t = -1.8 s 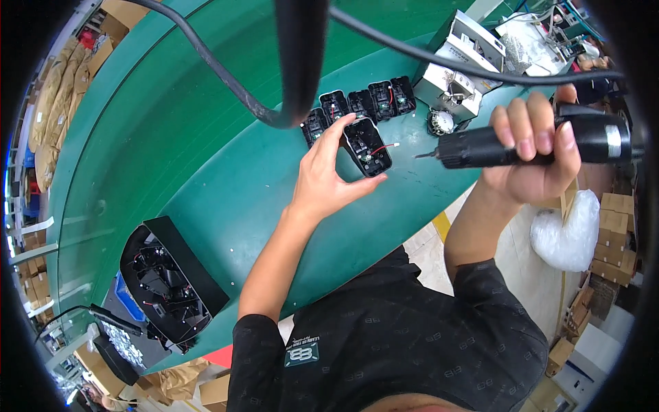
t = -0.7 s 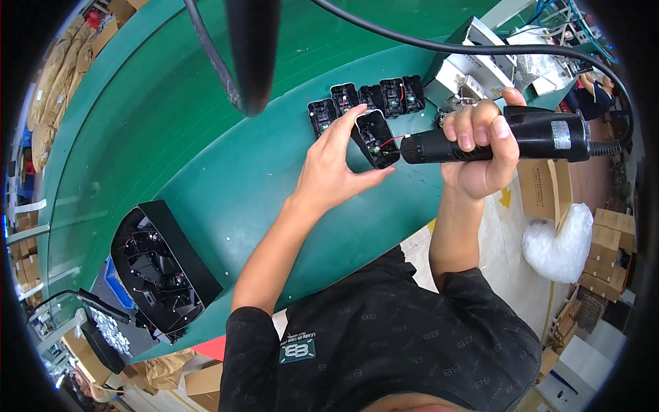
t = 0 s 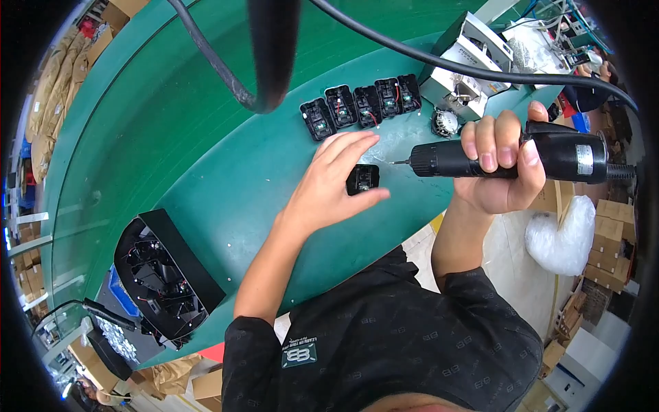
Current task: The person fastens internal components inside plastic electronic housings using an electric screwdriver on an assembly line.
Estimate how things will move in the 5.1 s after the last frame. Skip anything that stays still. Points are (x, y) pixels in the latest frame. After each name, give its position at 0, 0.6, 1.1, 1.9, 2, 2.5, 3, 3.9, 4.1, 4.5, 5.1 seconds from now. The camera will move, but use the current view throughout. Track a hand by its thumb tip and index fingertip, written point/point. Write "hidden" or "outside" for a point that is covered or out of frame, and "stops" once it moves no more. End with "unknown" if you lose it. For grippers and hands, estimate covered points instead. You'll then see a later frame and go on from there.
black electric screwdriver: (510, 158) (512, 169) (514, 172) (485, 171) (474, 167) (458, 168) (456, 167) (444, 152) (444, 153) (510, 173) (469, 157)
black plastic electronic housing: (362, 180) (362, 180) (362, 180) (366, 177) (365, 173) (367, 172) (367, 172) (363, 168) (366, 167) (268, 244) hidden
left hand: (377, 191)/(376, 140) (381, 176)/(384, 167) (381, 176)/(386, 162) (364, 199)/(360, 152) (365, 196)/(358, 150) (369, 193)/(358, 150) (368, 191)/(359, 151) (369, 186)/(353, 148) (370, 180)/(353, 146) (293, 236)/(252, 198) (143, 297)/(112, 303)
right hand: (532, 158)/(536, 103) (547, 171)/(551, 111) (551, 181)/(554, 132) (485, 166)/(487, 122) (470, 163)/(473, 123) (449, 160)/(456, 126) (446, 160)/(454, 130) (412, 148)/(427, 137) (409, 151)/(424, 136) (491, 161)/(510, 119) (439, 156)/(464, 119)

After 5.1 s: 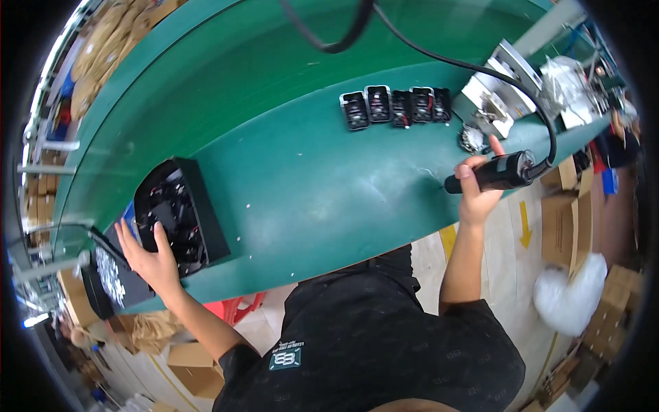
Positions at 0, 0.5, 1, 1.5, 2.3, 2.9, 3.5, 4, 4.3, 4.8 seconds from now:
black electric screwdriver: (492, 175) (564, 151) (549, 113) (536, 88) (489, 120) (462, 126) (451, 124) (452, 123) (556, 144) (549, 108)
black plastic electronic housing: (354, 111) (354, 111) (364, 117) (364, 124) (390, 146) (387, 146) stops
left hand: (157, 221)/(125, 215) (359, 150)/(343, 86) (367, 147)/(351, 96) (373, 154)/(352, 102) (394, 177)/(392, 123) (396, 179)/(393, 122) (394, 180)/(391, 125) (393, 178)/(388, 128) (389, 172)/(384, 123) (389, 174)/(382, 123)
right hand: (465, 167)/(494, 141) (554, 131)/(573, 118) (528, 93)/(546, 82) (516, 75)/(530, 56) (464, 113)/(485, 81) (428, 118)/(453, 94) (408, 121)/(433, 106) (407, 122)/(439, 85) (543, 121)/(567, 108) (525, 89)/(543, 78)

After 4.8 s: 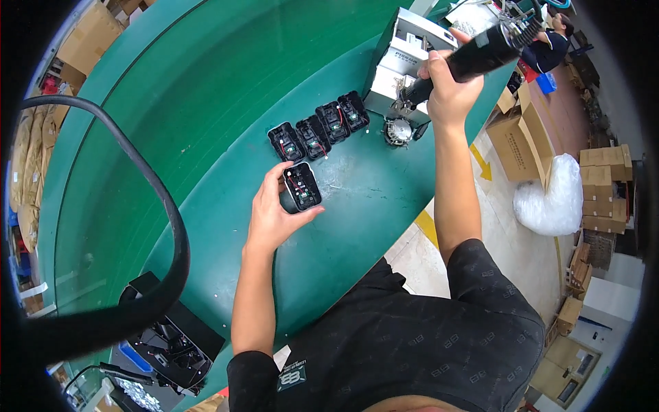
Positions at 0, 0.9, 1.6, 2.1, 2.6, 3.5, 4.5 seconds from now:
black electric screwdriver: (465, 64) (436, 39) (415, 131) (375, 154) (365, 155) (404, 176) (405, 188)
black plastic electronic housing: (302, 187) (306, 182) (309, 179) (309, 181) (309, 181) (304, 211) (304, 211)
left hand: (321, 209)/(290, 162) (324, 205)/(293, 158) (327, 203)/(296, 155) (329, 204)/(298, 154) (331, 204)/(298, 158) (321, 232)/(297, 201) (321, 238)/(295, 197)
right hand: (430, 55)/(448, 31) (413, 40)/(415, 15) (394, 131)/(400, 82) (340, 159)/(355, 111) (332, 163)/(348, 127) (396, 170)/(405, 119) (388, 190)/(399, 134)

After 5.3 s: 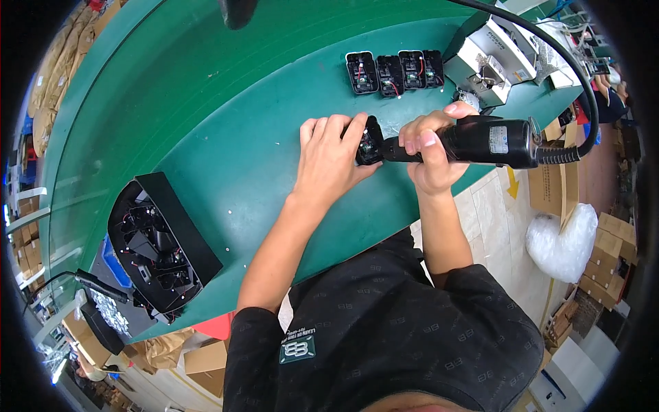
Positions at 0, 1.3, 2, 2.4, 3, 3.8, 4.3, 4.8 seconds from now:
black electric screwdriver: (461, 144) (451, 129) (554, 76) (538, 58) (513, 43) (520, 40) (571, 85) (546, 113)
black plastic electronic housing: (368, 141) (369, 131) (144, 266) (150, 254) (132, 244) hidden hidden hidden
black plastic electronic housing: (361, 73) (361, 73) (361, 73) (361, 73) (361, 73) (361, 73) (359, 77) (359, 144)
left hand: (370, 165)/(366, 116) (375, 152)/(359, 112) (158, 262)/(124, 262) (165, 253)/(128, 243) (146, 233)/(108, 234) (275, 144)/(260, 78) (366, 108)/(359, 43) (367, 176)/(360, 112)
right hand: (423, 133)/(452, 106) (401, 125)/(431, 109) (538, 54)/(553, 46) (509, 47)/(520, 25) (500, 28)/(502, 7) (500, 27)/(502, 6) (562, 73)/(564, 42) (549, 111)/(549, 60)

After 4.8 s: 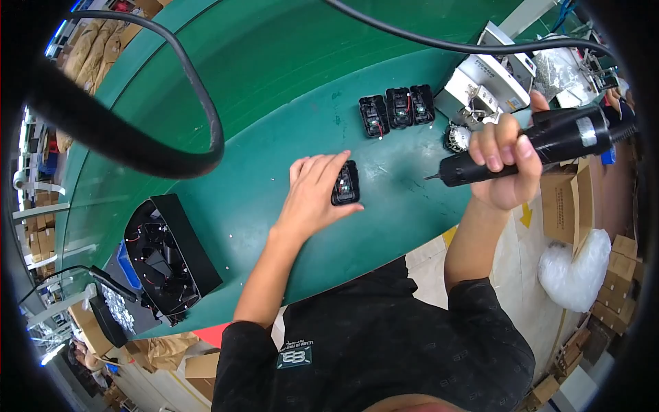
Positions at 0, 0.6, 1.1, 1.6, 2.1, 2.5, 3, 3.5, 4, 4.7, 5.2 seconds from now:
black electric screwdriver: (525, 146) (508, 164) (492, 181) (495, 196) (489, 198) (457, 186) (437, 178) (426, 173) (432, 169) (540, 109) (535, 83)
black plastic electronic housing: (345, 182) (341, 180) (341, 180) (341, 180) (341, 180) (351, 195) (359, 191) stops
left hand: (356, 212)/(348, 152) (388, 215)/(387, 198) (385, 214)/(381, 208) (385, 215)/(378, 208) (382, 223)/(373, 196) (352, 218)/(348, 167) (359, 214)/(360, 168) stops

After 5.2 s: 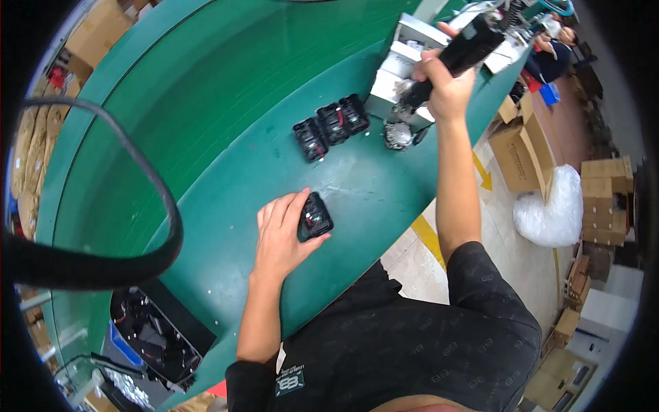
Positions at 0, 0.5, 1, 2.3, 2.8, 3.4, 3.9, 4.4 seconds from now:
black electric screwdriver: (453, 60) (440, 80) (468, 79) (457, 78) (464, 79) (450, 60) stops
right hand: (423, 56)/(437, 28) (413, 73)/(430, 49) (443, 61)/(464, 44) (431, 69)/(448, 47) (435, 64)/(457, 43) (430, 57)/(435, 30) (429, 53)/(434, 27) (427, 48)/(437, 29)

